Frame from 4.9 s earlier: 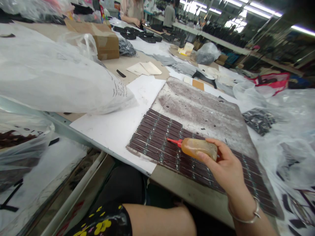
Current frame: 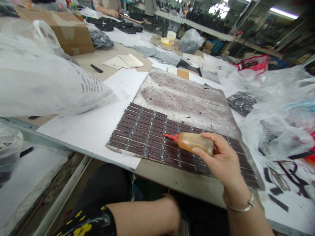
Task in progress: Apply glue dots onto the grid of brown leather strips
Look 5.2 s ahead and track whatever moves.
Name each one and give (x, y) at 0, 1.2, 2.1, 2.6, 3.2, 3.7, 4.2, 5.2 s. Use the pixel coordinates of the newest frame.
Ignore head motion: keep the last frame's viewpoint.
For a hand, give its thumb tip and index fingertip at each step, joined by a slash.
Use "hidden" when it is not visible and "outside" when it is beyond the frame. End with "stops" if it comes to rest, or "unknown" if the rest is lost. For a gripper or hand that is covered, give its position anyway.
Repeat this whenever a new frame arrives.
amber glue squeeze bottle with red nozzle: (193, 143) hidden (220, 144) (223, 145) (223, 143) (212, 145) (208, 145) (213, 145)

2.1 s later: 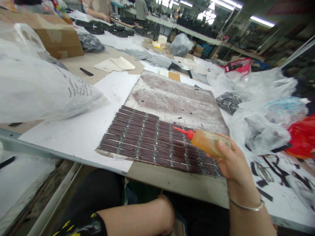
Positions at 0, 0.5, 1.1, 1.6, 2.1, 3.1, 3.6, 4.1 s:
amber glue squeeze bottle with red nozzle: (208, 142) (211, 144) (211, 142) (201, 144) (197, 144) (201, 143) (207, 140) (204, 145)
right hand: (218, 142)/(215, 135) (224, 139)/(213, 138) (225, 140)/(216, 136) (214, 143)/(205, 137) (210, 142)/(202, 137) (213, 141)/(207, 138) (221, 140)/(214, 135) (214, 146)/(213, 135)

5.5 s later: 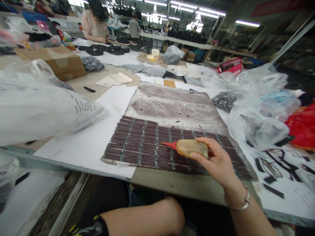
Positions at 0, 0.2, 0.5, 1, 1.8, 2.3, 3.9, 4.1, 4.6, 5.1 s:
amber glue squeeze bottle with red nozzle: (190, 148) (193, 149) (198, 149) (207, 150) (202, 150) (195, 148) (224, 154) (227, 155) (233, 156) (223, 154)
right hand: (193, 153)/(197, 141) (195, 153)/(199, 141) (200, 153)/(204, 141) (209, 154)/(213, 142) (204, 154)/(208, 142) (197, 152)/(201, 140) (227, 155)/(230, 144) (229, 156)/(233, 145) (236, 157)/(239, 147) (226, 156)/(229, 145)

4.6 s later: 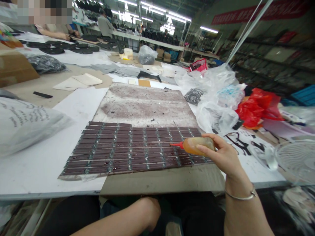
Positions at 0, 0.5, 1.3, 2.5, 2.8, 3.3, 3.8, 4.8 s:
amber glue squeeze bottle with red nozzle: (197, 146) (189, 145) (204, 146) (218, 148) (222, 149) (226, 148) (229, 149) (234, 149)
left hand: (151, 234)/(150, 220) (149, 234)/(149, 221) (148, 233)/(147, 222) (145, 230)/(146, 222) stops
right hand: (198, 146)/(202, 136) (191, 147)/(194, 137) (205, 146)/(209, 137) (219, 146)/(223, 140) (222, 146)/(227, 141) (225, 146)/(231, 141) (228, 146)/(236, 142) (233, 146)/(240, 142)

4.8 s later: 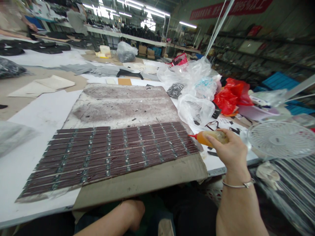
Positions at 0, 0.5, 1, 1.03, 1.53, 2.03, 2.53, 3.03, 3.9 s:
amber glue squeeze bottle with red nozzle: (210, 138) (209, 138) (191, 139) (189, 139) (182, 141) (193, 140) (181, 141) (190, 140) (182, 131)
right hand: (208, 135)/(215, 130) (206, 135)/(214, 131) (193, 138)/(197, 130) (191, 139)/(195, 131) (183, 140)/(187, 133) (193, 138)/(198, 132) (182, 140)/(186, 132) (190, 138)/(195, 132) (192, 128)/(187, 126)

